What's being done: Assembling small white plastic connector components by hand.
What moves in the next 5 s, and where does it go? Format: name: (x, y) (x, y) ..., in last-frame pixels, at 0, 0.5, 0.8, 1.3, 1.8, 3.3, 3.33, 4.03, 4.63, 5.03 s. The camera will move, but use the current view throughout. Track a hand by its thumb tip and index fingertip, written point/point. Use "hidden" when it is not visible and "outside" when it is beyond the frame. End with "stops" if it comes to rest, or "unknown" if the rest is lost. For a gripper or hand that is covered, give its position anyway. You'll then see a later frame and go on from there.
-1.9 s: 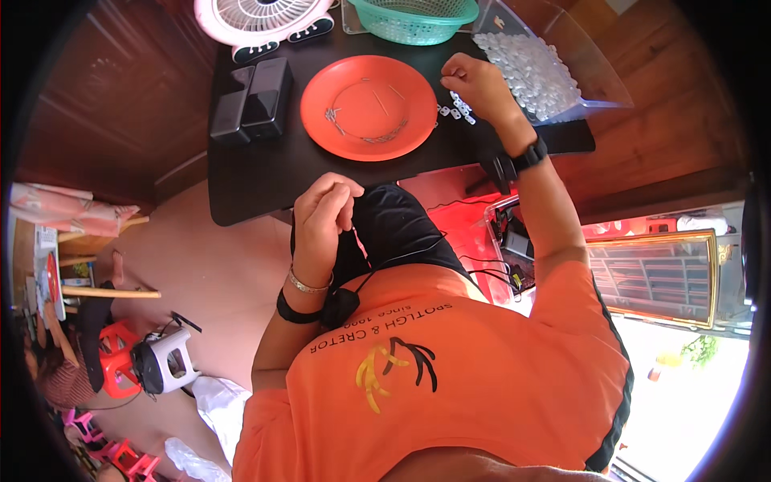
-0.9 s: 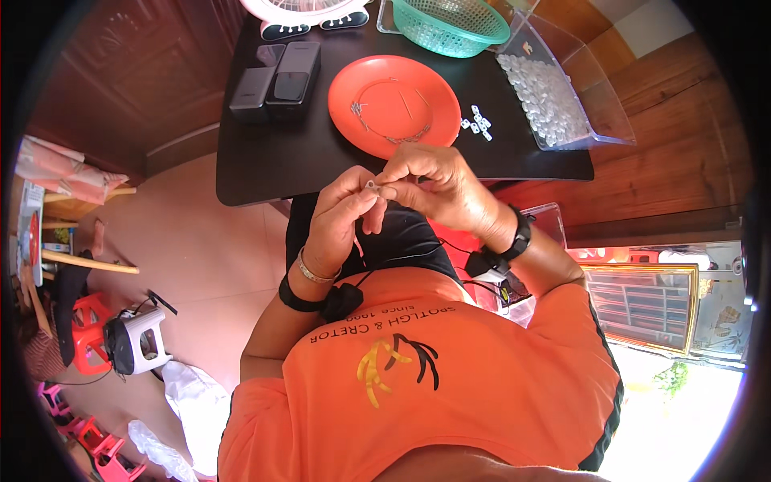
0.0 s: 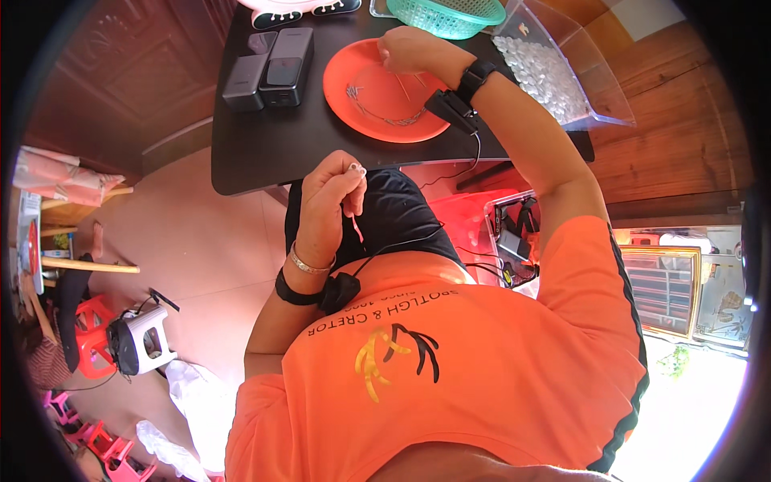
small white plastic two-loop insert: (358, 169) (355, 162) (374, 163) (381, 168) hidden (360, 141) (367, 140) (385, 146) (382, 154) (382, 158)
small white oval plastic housing: hidden hidden hidden hidden hidden (435, 20) (433, 27) (411, 153) (400, 132) (395, 142)
tiny metal spring: hidden hidden hidden hidden hidden (365, 133) (366, 133) (387, 136) (386, 146) (385, 151)
left hand: (352, 169)/(357, 186) (351, 164)/(356, 179) (372, 165)/(378, 179) (379, 170)/(382, 188) (373, 175)/(375, 188) (356, 141)/(359, 156) (362, 139)/(368, 153) (373, 149)/(387, 158) (377, 156)/(378, 173) (378, 158)/(378, 176)
right hand: (386, 63)/(390, 59) (395, 76)/(385, 76) (401, 132)/(394, 142) (388, 156)/(385, 165) (383, 171)/(383, 173) (443, 15)/(428, 12) (444, 24)/(428, 20) (422, 154)/(411, 140) (414, 131)/(399, 123) (406, 144)/(393, 134)

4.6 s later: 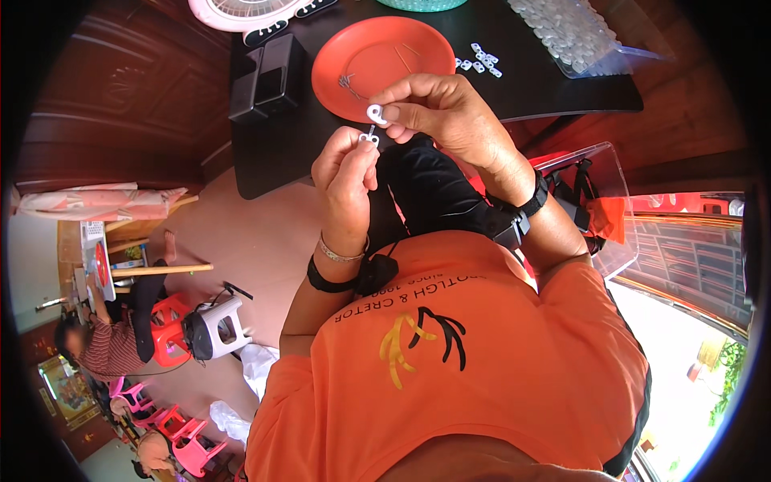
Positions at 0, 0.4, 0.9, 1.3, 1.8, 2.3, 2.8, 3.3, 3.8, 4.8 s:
small white oval plastic housing: (376, 114) (373, 126) (375, 127) (371, 135) (370, 144) (376, 147) (369, 154) (369, 157) (370, 160) hidden
left hand: (363, 142)/(368, 159) (365, 144)/(370, 162) (371, 146)/(373, 167) (368, 146)/(372, 166) (356, 141)/(373, 156) (355, 144)/(374, 162) (348, 152)/(369, 171) (345, 156)/(366, 173) (345, 157)/(365, 175) (337, 157)/(365, 168)
right hand: (387, 110)/(375, 105) (383, 125)/(371, 117) (387, 130)/(377, 122) (382, 147)/(371, 130) (381, 165)/(369, 138) (374, 162)/(373, 145) (371, 173)/(362, 151) (363, 183)/(362, 149) (365, 181)/(360, 152) outside

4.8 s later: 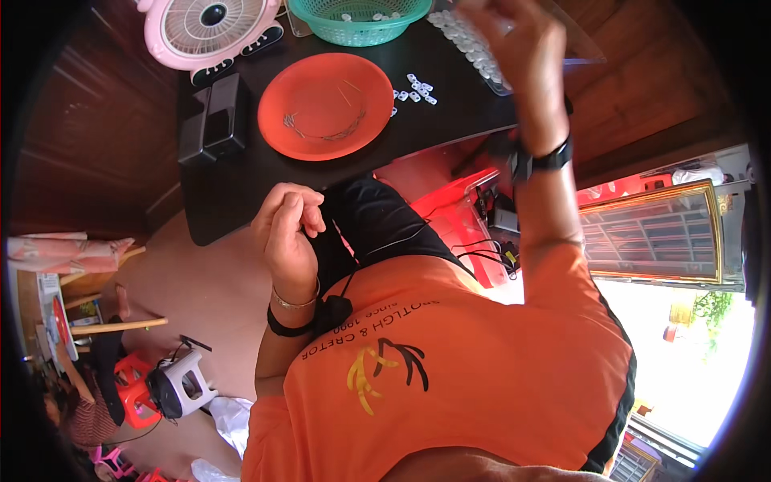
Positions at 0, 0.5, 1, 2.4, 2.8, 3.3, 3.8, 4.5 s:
left hand: (289, 194)/(316, 203) (288, 199)/(315, 206) (298, 200)/(321, 206) (303, 196)/(313, 206) (298, 196)/(306, 206) (291, 191)/(301, 203) unknown
right hand: (472, 9)/(481, 2) (411, 84)/(409, 77) (402, 87)/(405, 80) (315, 104)/(311, 97) (303, 102)/(303, 100) (310, 91)/(309, 84) (317, 165)/(323, 173) (313, 182)/(325, 187)

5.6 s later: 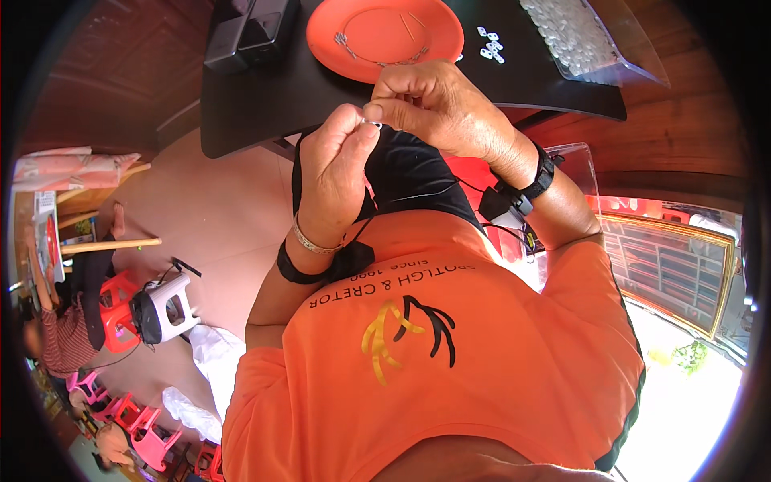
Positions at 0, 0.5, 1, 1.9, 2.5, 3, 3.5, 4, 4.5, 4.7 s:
small white plastic two-loop insert: (373, 123) (345, 96) (320, 74) (351, 80) (362, 108) (346, 106) (357, 104) (373, 112) (376, 113) hidden
tiny metal spring: hidden hidden (324, 66) (356, 70) (365, 97) (345, 94) (360, 94) (375, 103) hidden hidden
small white oval plastic housing: hidden hidden hidden outside (386, 101) (370, 107) (388, 94) (387, 91) (379, 101) (375, 102)
left hand: (368, 124)/(368, 144) (364, 108)/(368, 128) (316, 76)/(321, 88) (344, 80)/(353, 99) (351, 106)/(365, 123) (332, 105)/(348, 119) (350, 104)/(360, 119) (370, 111)/(369, 132) stops
right hand: (367, 115)/(381, 117) (364, 106)/(381, 108) outside outside (391, 117)/(376, 89) (377, 122)/(367, 95) (404, 95)/(393, 80) (402, 92)/(391, 84) (394, 104)/(385, 92) (385, 116)/(379, 95)

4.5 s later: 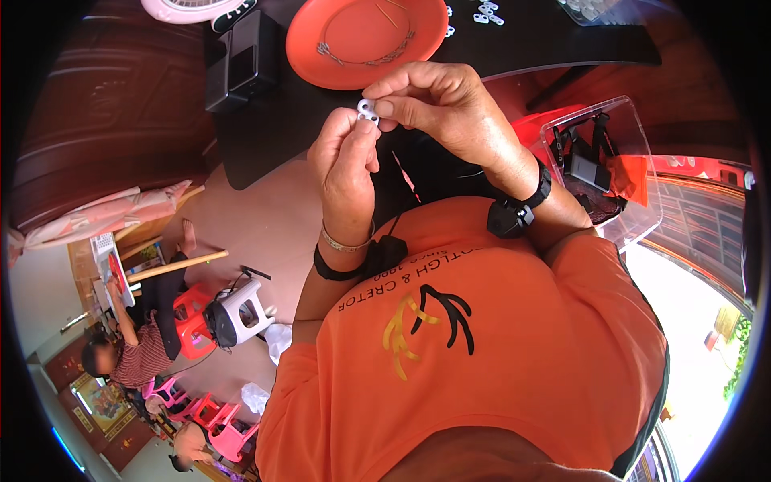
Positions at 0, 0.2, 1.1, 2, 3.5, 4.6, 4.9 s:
small white oval plastic housing: (366, 107) (364, 109) (365, 114) (368, 123) hidden hidden hidden
left hand: (366, 119)/(375, 138) (361, 120)/(371, 136) (355, 115)/(378, 124) (341, 123)/(367, 135) (317, 133)/(347, 143) (331, 123)/(355, 133) (342, 127)/(366, 135)
right hand: (382, 106)/(370, 96) (376, 121)/(365, 101) (379, 132)/(367, 105) (363, 139)/(363, 120) unknown

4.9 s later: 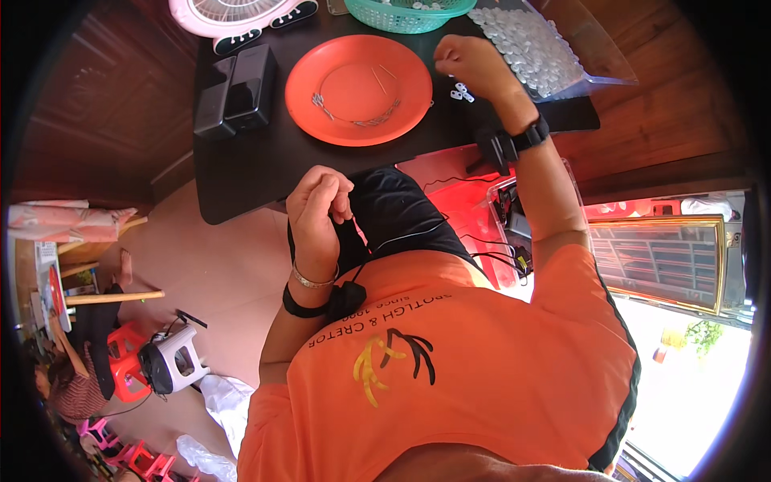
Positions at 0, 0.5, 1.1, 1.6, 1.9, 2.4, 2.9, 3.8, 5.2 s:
small white plastic two-loop insert: hidden hidden (327, 177) (306, 174) (325, 160) (349, 162) (350, 169) (359, 177) (359, 183)
tiny metal spring: hidden hidden hidden hidden hidden (361, 158) (361, 160) hidden (364, 174)
left hand: (329, 177)/(347, 188) (368, 186)/(373, 192) (326, 179)/(337, 193) (303, 173)/(318, 185) (318, 163)/(336, 175) (342, 164)/(360, 179) (342, 170)/(360, 184) (355, 179)/(365, 192) (353, 183)/(362, 205)
right hand: (439, 66)/(440, 59) (367, 183)/(364, 180) (329, 102)/(333, 94) (334, 78)/(336, 70) (359, 112)/(349, 111) (369, 147)/(365, 135) (369, 154)/(364, 147) (371, 164)/(363, 160) (380, 160)/(370, 156)

